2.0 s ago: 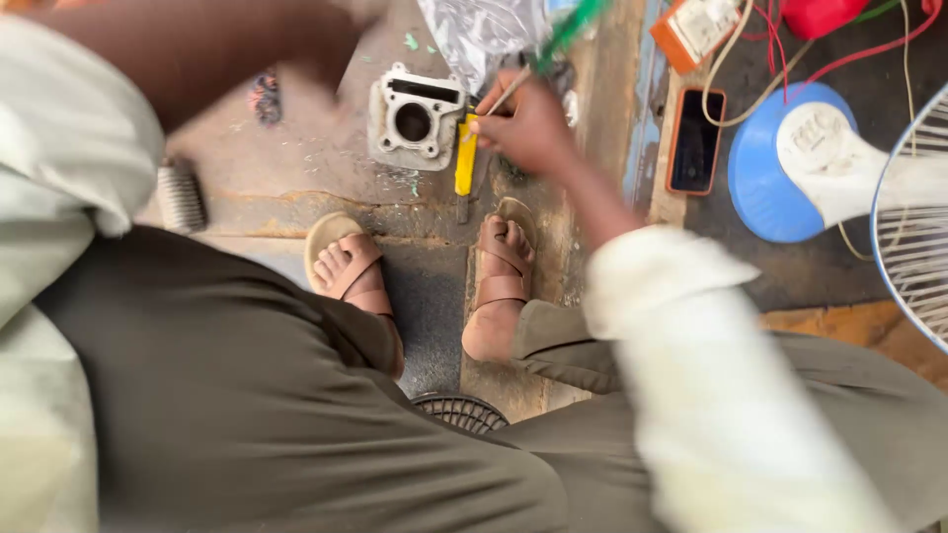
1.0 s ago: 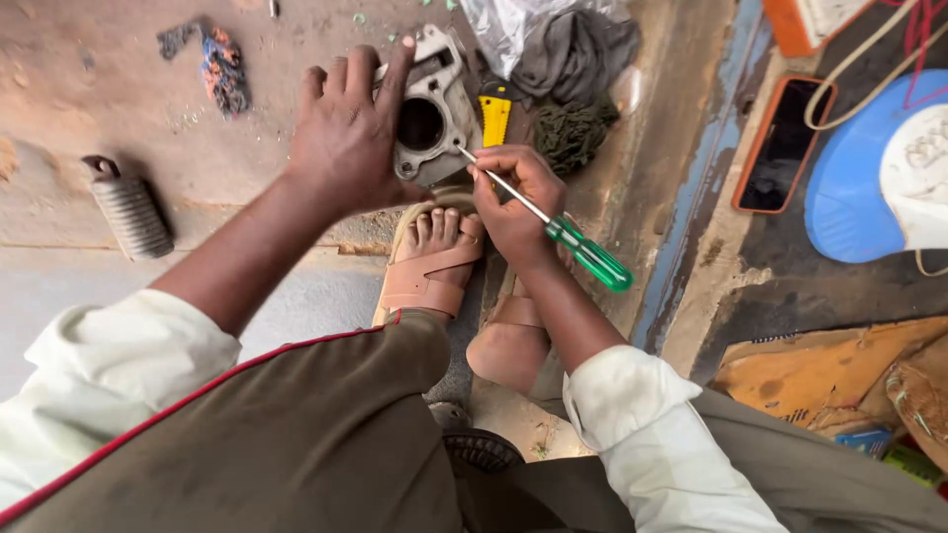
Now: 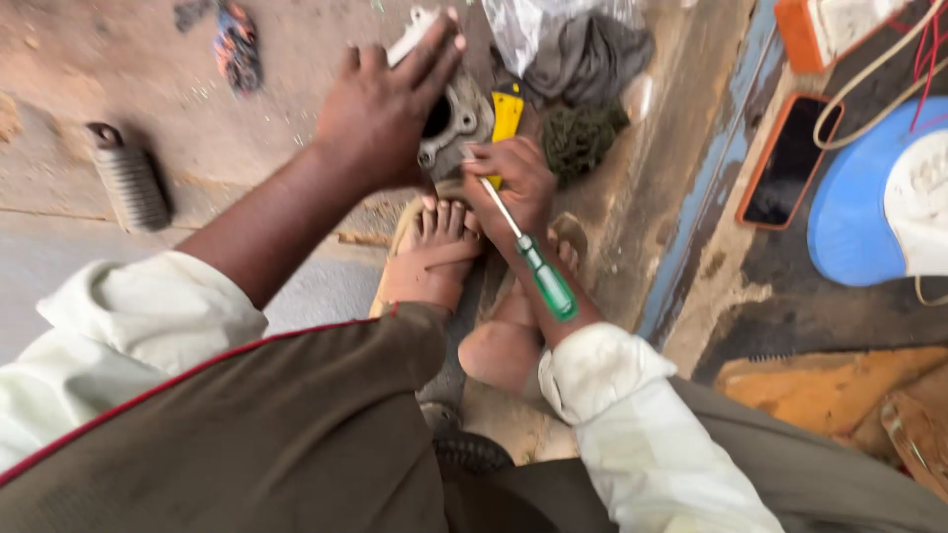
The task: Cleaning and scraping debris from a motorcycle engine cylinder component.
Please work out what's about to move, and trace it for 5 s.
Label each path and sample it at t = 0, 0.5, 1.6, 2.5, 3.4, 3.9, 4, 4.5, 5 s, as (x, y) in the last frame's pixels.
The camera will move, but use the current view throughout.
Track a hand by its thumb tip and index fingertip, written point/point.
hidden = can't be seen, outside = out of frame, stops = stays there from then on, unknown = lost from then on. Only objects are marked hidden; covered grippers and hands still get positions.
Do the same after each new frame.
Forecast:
green-handled screwdriver: (521, 240) (503, 256) (486, 264) (508, 249) (513, 222) (506, 250) (517, 237) (508, 243) (596, 186)
left hand: (417, 185)/(456, 26) (420, 190)/(453, 31) (430, 182)/(447, 32) (435, 184)/(449, 33) (431, 179)/(441, 26) (438, 180)/(443, 28) (436, 177)/(443, 24) (438, 187)/(448, 35) (402, 184)/(459, 55)
right hand: (455, 165)/(462, 164) (450, 183)/(457, 178) (463, 167)/(465, 171) (459, 169)/(467, 173) (454, 160)/(452, 159) (469, 141)/(474, 153) (469, 139)/(473, 151) (463, 161)/(467, 168) (510, 127)/(520, 124)

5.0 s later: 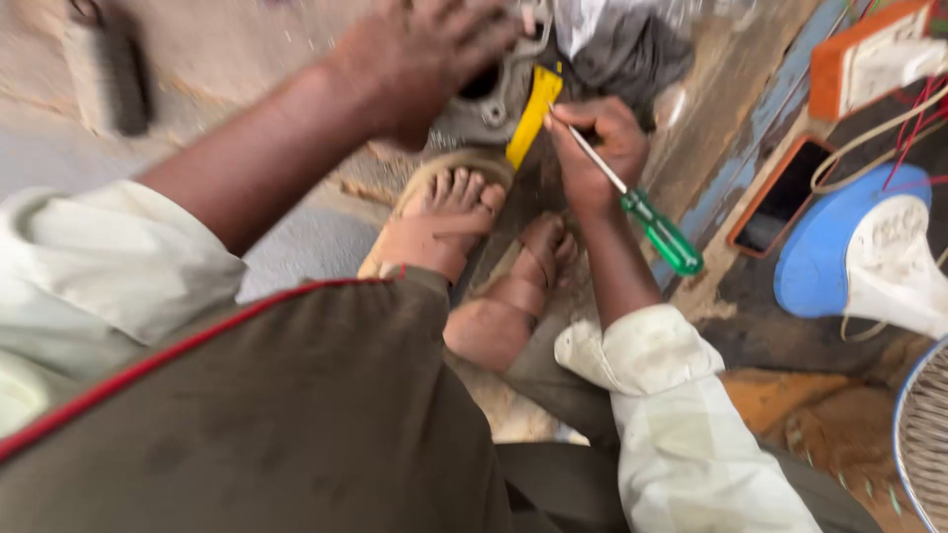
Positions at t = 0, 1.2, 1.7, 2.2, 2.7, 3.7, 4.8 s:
green-handled screwdriver: (624, 191) (606, 126) (588, 149) (589, 192) (605, 137) (625, 144) (657, 119)
left hand: (425, 149)/(523, 26) (447, 145)/(484, 16) (438, 126)/outside (445, 101)/outside (449, 129)/(500, 1) (452, 143)/outside (465, 164)/outside
right hand: (549, 114)/(562, 113) (519, 80)/(532, 103) (496, 100)/(511, 102) (506, 87)/(519, 109) (514, 93)/(523, 113) (545, 95)/(538, 85) (545, 102)/(556, 104)

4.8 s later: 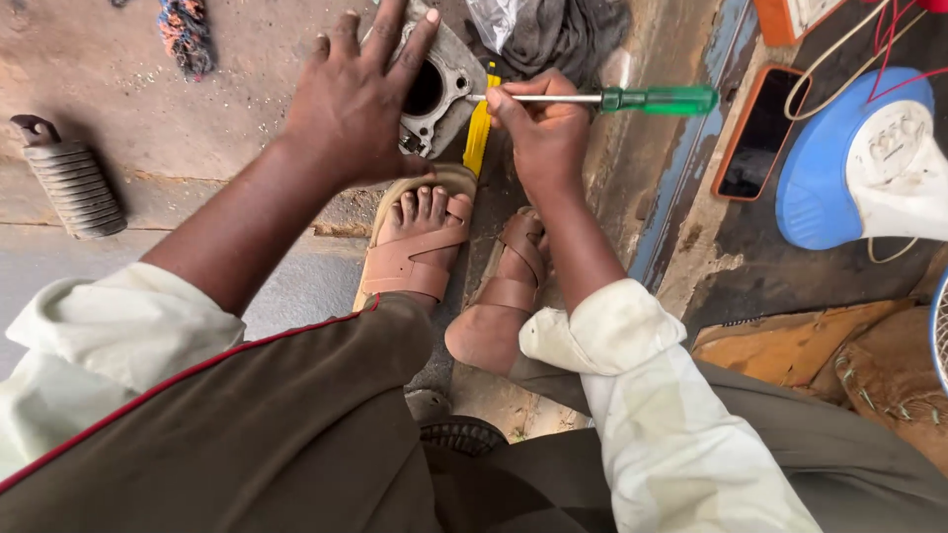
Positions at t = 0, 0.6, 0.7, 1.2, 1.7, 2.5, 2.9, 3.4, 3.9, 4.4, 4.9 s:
silver engine cylinder block: (416, 86) (422, 88) (419, 80) (410, 45) (401, 49) (400, 55) stops
green-handled screwdriver: (598, 99) (579, 143) (558, 159) (549, 99) (569, 44) (559, 66) (539, 81) (549, 37) (537, 77) (556, 30) (560, 18)
left hand: (421, 182)/(418, 12) (417, 177)/(434, 25) (420, 165)/(431, 11) (420, 110)/(401, 19) (415, 116)/(403, 27) (415, 120)/(397, 28) (415, 121)/(396, 40) (408, 127)/(394, 39) (409, 117)/(388, 33) (407, 122)/(388, 42) (407, 127)/(392, 30)
right hand: (486, 106)/(497, 105) (467, 123)/(484, 130) (474, 122)/(489, 129) (464, 54)/(469, 61) (454, 53)/(459, 49) (444, 51)/(451, 46) (424, 62)/(437, 70) (430, 81)/(436, 74) (426, 68)/(431, 64) (431, 61)/(430, 59) (439, 59)/(440, 50)

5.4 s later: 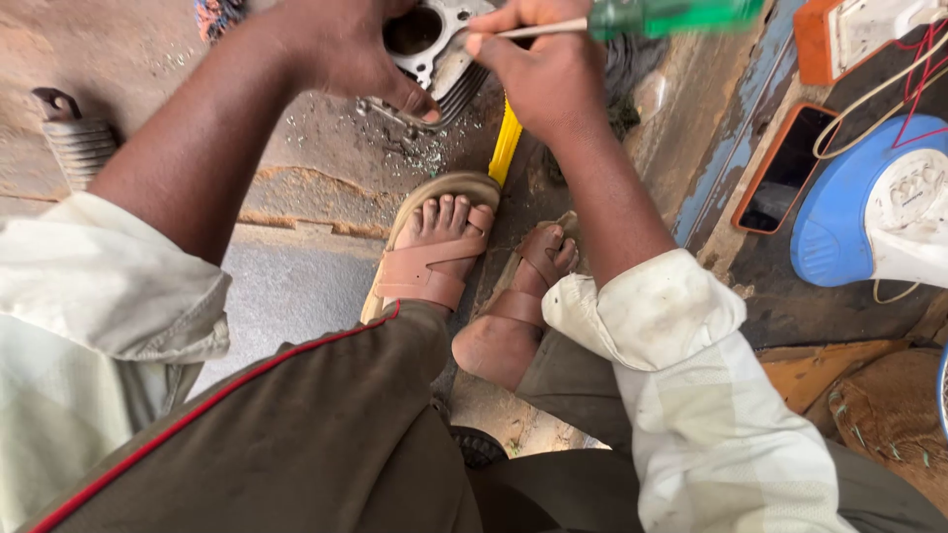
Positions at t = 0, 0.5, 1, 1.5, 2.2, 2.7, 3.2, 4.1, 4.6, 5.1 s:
green-handled screwdriver: (591, 24) (589, 53) (592, 47) (442, 210) (578, 85) (574, 77) (565, 107) (513, 173) (507, 188) (542, 161)
left hand: (426, 120)/(409, 29) (424, 127)/(413, 19) (418, 126)/(409, 25) (415, 124)/(410, 28) (413, 125)/(410, 21) (411, 127)/outside (411, 123)/(408, 3) (402, 119)/outside (407, 122)/(403, 1) (408, 120)/outside
right hand: (465, 47)/(470, 38) (464, 60)/(471, 59) (456, 58)/(463, 63) (444, 106)/(439, 94) (473, 76)/(471, 83) (473, 57)/(460, 62) (476, 65)/(461, 75) (445, 90)/(437, 75) (435, 113)/(429, 90) (446, 97)/(435, 75)

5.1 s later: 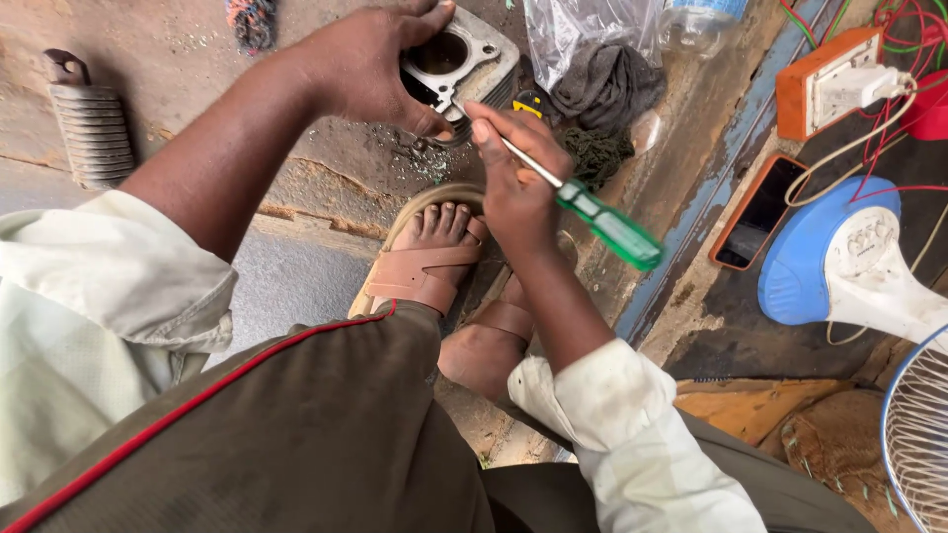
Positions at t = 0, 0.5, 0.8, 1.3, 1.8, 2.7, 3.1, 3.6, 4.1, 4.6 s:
silver engine cylinder block: (447, 68) (446, 66) (445, 68) (445, 63) (442, 60) (437, 79) (451, 111) (438, 122) (442, 130) (438, 131)
green-handled screwdriver: (560, 187) (550, 188) (561, 189) (554, 192) (573, 128) (634, 131) (668, 115) (609, 137) (593, 164) (516, 185)
left hand: (434, 135)/outside (433, 139)/(438, 26) (430, 138)/(437, 25) (435, 137)/(441, 23) (431, 134)/(434, 29) (448, 156)/(437, 4) (444, 181)/(470, 20) (426, 199)/(442, 38) (426, 204)/(446, 40) (406, 196)/(410, 40)
right hand: (477, 118)/(469, 97) (472, 124)/(467, 102) (481, 126)/(474, 104) (471, 126)/(471, 99) (493, 86)/(487, 61) (535, 113)/(531, 102) (564, 101)/(560, 93) (519, 116)/(515, 106) (516, 119)/(515, 123) (487, 155)/(490, 152)

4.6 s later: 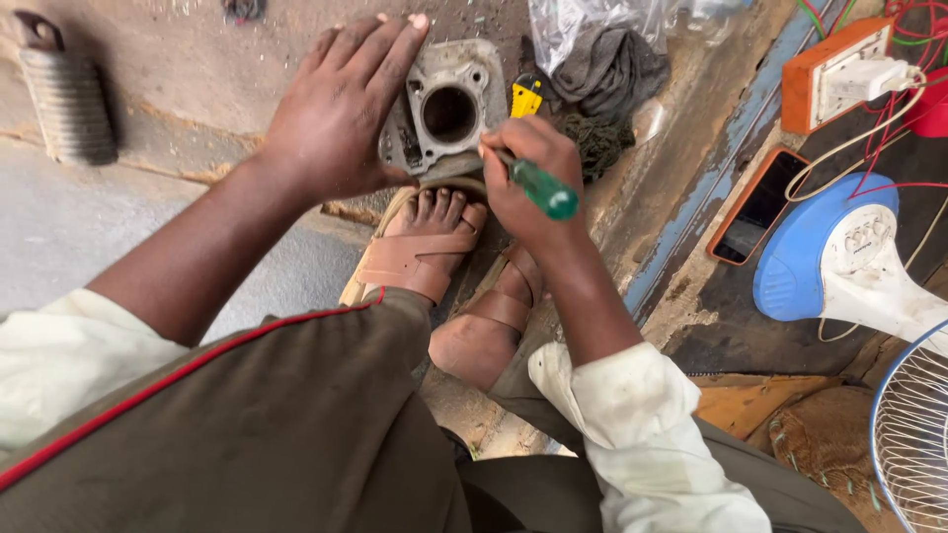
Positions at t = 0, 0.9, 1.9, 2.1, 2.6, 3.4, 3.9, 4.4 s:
silver engine cylinder block: (441, 114) (455, 61) (465, 89) (474, 85) (460, 100) (374, 76) stops
green-handled screwdriver: (521, 172) (648, 113) (657, 103) (646, 127) (622, 147) (468, 198) (473, 193) (488, 225)
left hand: (409, 181)/(413, 16) (444, 130)/(405, 93) (460, 193)/(495, 26) (439, 163)/(494, 17) (437, 178)/outside (386, 141)/outside (378, 138)/outside (376, 150)/outside
right hand: (492, 140)/(496, 136) (572, 95)/(561, 88) (573, 94)/(566, 83) (567, 92)/(566, 79) (535, 103)/(533, 92) (436, 133)/(433, 105) (439, 121)/(426, 92) (438, 150)/(429, 132)

